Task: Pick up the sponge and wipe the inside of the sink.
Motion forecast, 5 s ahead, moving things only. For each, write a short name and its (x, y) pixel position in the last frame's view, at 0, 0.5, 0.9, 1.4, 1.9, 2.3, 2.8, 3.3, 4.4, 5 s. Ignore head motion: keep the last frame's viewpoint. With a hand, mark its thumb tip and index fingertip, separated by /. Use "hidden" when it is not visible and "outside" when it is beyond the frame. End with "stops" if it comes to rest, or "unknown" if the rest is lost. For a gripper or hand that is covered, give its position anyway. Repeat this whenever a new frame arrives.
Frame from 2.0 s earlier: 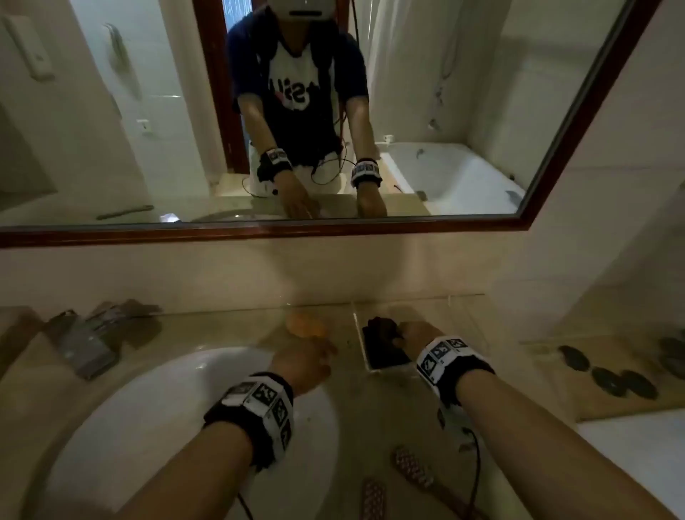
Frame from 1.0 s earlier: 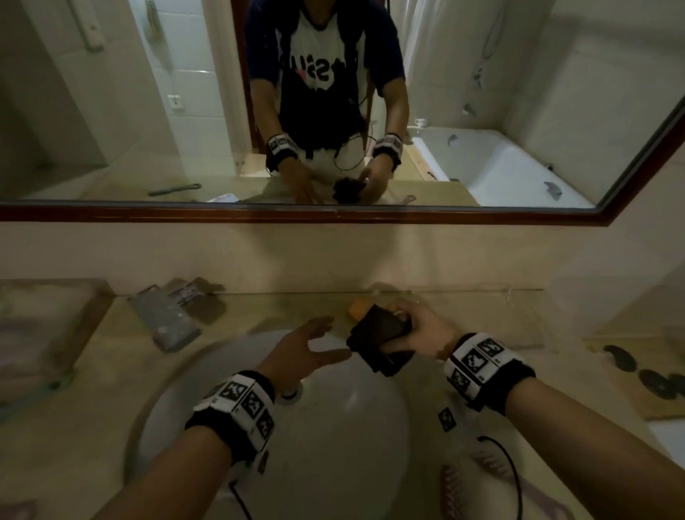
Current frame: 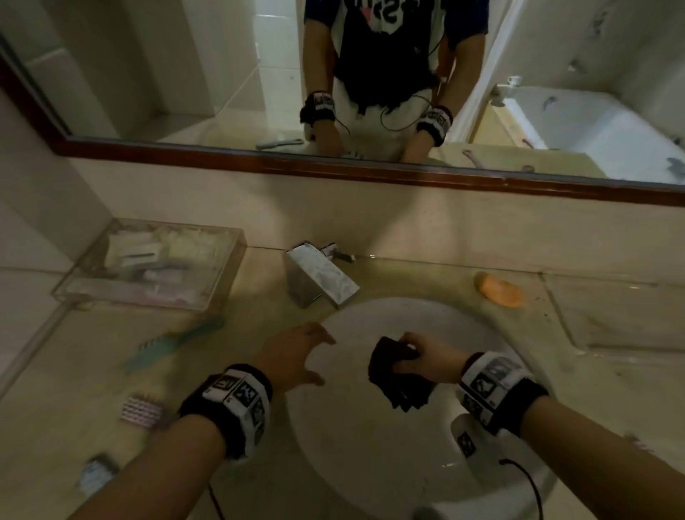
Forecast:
black sponge cloth: (398, 373) (323, 359) (304, 401) (317, 396) (314, 394) (312, 416) (304, 412) (300, 387) (318, 387) (322, 402)
left hand: (330, 379)/(335, 336) (281, 417)/(298, 329) stops
right hand: (391, 365)/(397, 350) (318, 356)/(329, 342) (295, 400)/(308, 389) (316, 392)/(320, 374) (321, 392)/(320, 371) (321, 416)/(313, 391) (306, 403)/(305, 393) (294, 384)/(308, 369) (323, 389)/(316, 374) (328, 397)/(321, 384)

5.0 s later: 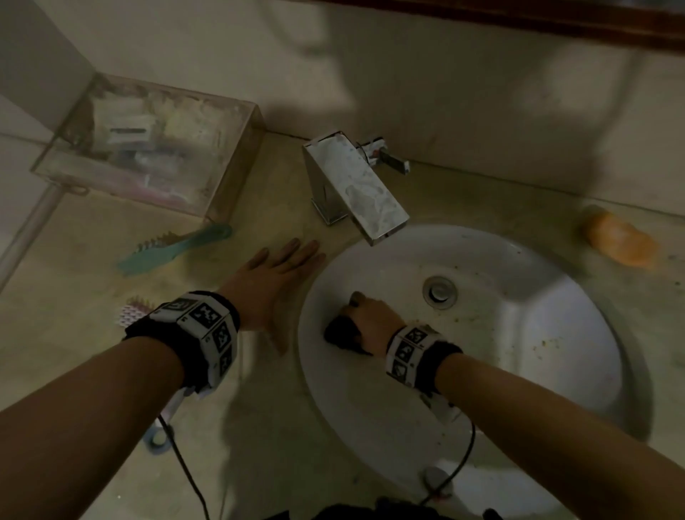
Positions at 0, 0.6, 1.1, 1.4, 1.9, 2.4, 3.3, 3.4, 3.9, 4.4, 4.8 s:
black sponge cloth: (342, 333) (336, 341) (344, 394) (362, 327) (358, 335) (327, 339) (372, 277) (385, 278) (395, 423) (403, 443) (413, 380)
right hand: (349, 331)/(344, 313) (347, 338)/(338, 314) (348, 389)/(342, 373) (368, 320)/(364, 296) (365, 328)/(360, 308) (343, 339)/(331, 306) (382, 275)/(391, 258) (389, 271)/(399, 260) (399, 412)/(380, 390) (403, 430)/(388, 407) (420, 378)/(400, 347)

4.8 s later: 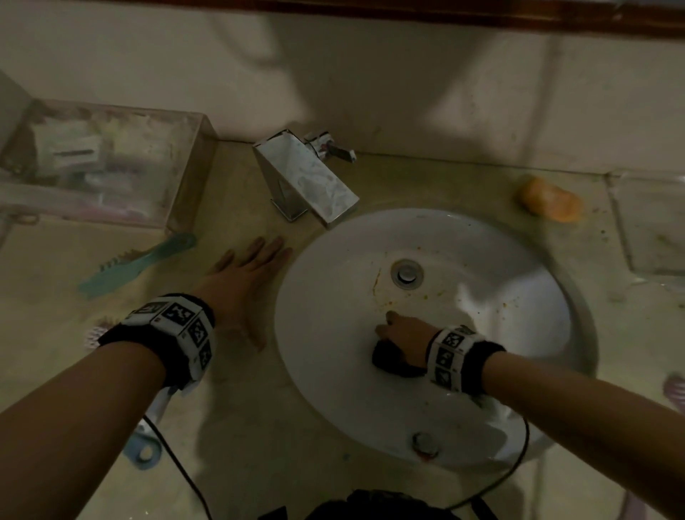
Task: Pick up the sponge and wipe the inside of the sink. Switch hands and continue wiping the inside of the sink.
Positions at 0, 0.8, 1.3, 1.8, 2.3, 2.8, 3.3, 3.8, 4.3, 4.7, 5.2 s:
black sponge cloth: (392, 358) (417, 381) (444, 367) (473, 385) (463, 303) (428, 293) (401, 235) (394, 310) (389, 250) (388, 298) (409, 245)
left hand: (272, 349)/(287, 245) (271, 350)/(287, 247) (274, 350)/(287, 246) (273, 351)/(285, 247) (453, 284)/(429, 293) (436, 291)/(420, 278) (369, 270)/(384, 243) (398, 302)/(383, 309) (364, 278)/(372, 255) (391, 290)/(378, 298) (380, 263)/(390, 250)
right hand: (398, 354)/(376, 330) (422, 378)/(398, 351) (434, 359)/(422, 334) (455, 373)/(442, 350) (467, 303)/(479, 283) (490, 300)/(476, 264) (565, 324)/(540, 265) (573, 331)/(544, 272) (572, 327)/(545, 273) (570, 326)/(541, 273) (567, 332)/(539, 278)

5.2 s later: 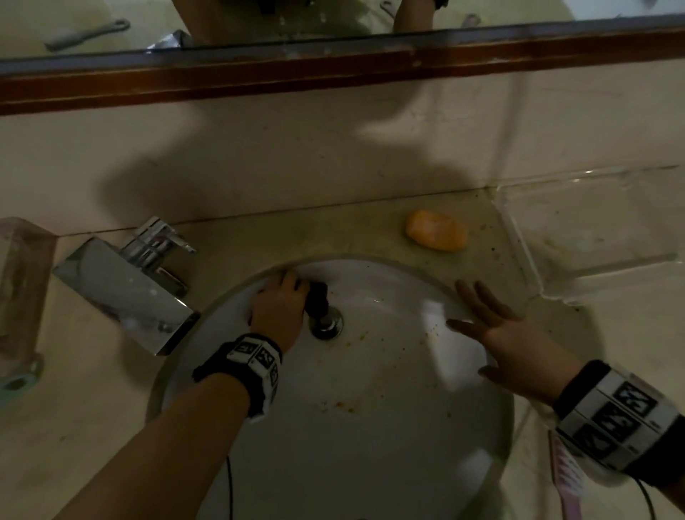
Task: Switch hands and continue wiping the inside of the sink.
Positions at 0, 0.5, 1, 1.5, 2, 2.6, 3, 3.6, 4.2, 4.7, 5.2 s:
black sponge cloth: (314, 299) (314, 335) (344, 298) (384, 356) (337, 321) (340, 388) (284, 466) (344, 399) (410, 436) (347, 347) (400, 404)
left hand: (286, 327)/(294, 310) (311, 329)/(301, 349) (336, 296)/(331, 309) (391, 357)/(391, 351) (334, 326)/(339, 312) (341, 379)/(336, 391) (298, 397)/(282, 406) (344, 370)/(338, 372) (357, 458)/(379, 456) (353, 355)/(362, 336) (382, 435)/(384, 438)
right hand: (478, 367)/(442, 313) (475, 367)/(443, 315) (473, 367)/(445, 318) (477, 365)/(445, 318) (476, 367)/(444, 320) (477, 365)/(444, 321) (480, 364)/(444, 322) (480, 364)/(445, 322) stops

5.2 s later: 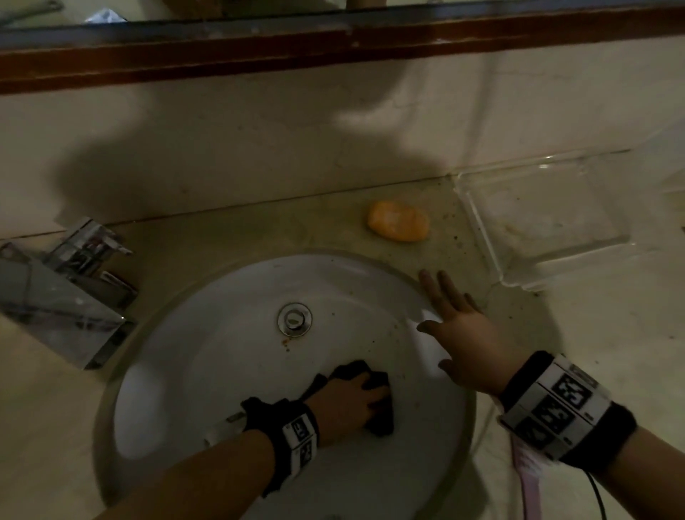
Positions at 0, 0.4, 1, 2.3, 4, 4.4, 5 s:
black sponge cloth: (370, 397) (377, 361) (355, 334) (418, 318) (341, 347) (375, 279) (287, 306)
left hand: (352, 430)/(355, 432) (363, 365)/(383, 344) (354, 346)/(355, 339) (413, 337)/(417, 328) (195, 380)/(212, 345) (154, 382)/(161, 312) (142, 380)/(152, 326)
right hand: (443, 356)/(413, 318) (444, 357)/(414, 321) (444, 354)/(414, 320) (451, 337)/(432, 332) (358, 344)/(346, 334) (370, 300)/(375, 292) (300, 320)/(290, 293)

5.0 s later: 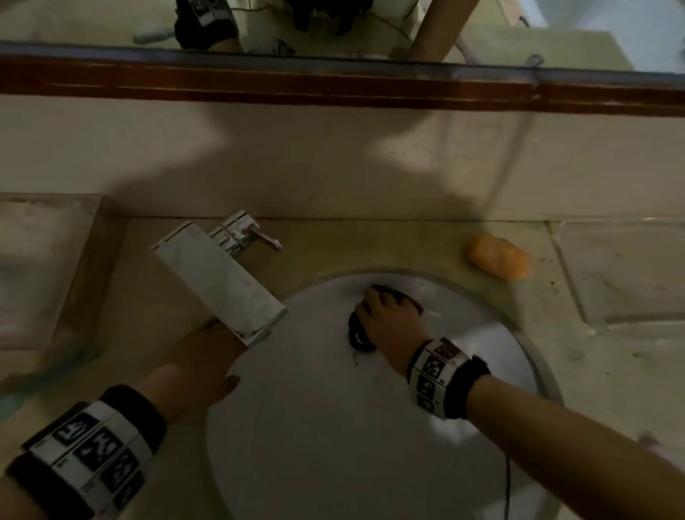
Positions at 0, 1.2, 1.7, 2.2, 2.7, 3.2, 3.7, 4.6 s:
black sponge cloth: (370, 321) (390, 315) (466, 328) (399, 350) (480, 452) (324, 483) (328, 367) (295, 382)
left hand: (246, 367)/(256, 317) (259, 364)/(270, 318) (256, 386)/(267, 337) (259, 362)/(271, 326) (263, 364)/(275, 328) (262, 362)/(274, 326) (264, 360)/(279, 325) (242, 450)/(244, 400)
right hand: (382, 337)/(374, 309) (392, 326)/(397, 300) (445, 352)/(450, 346) (398, 347)/(405, 330) (482, 452)/(478, 427) (323, 501)/(319, 460) (321, 374)/(329, 361) (307, 390)/(299, 352)

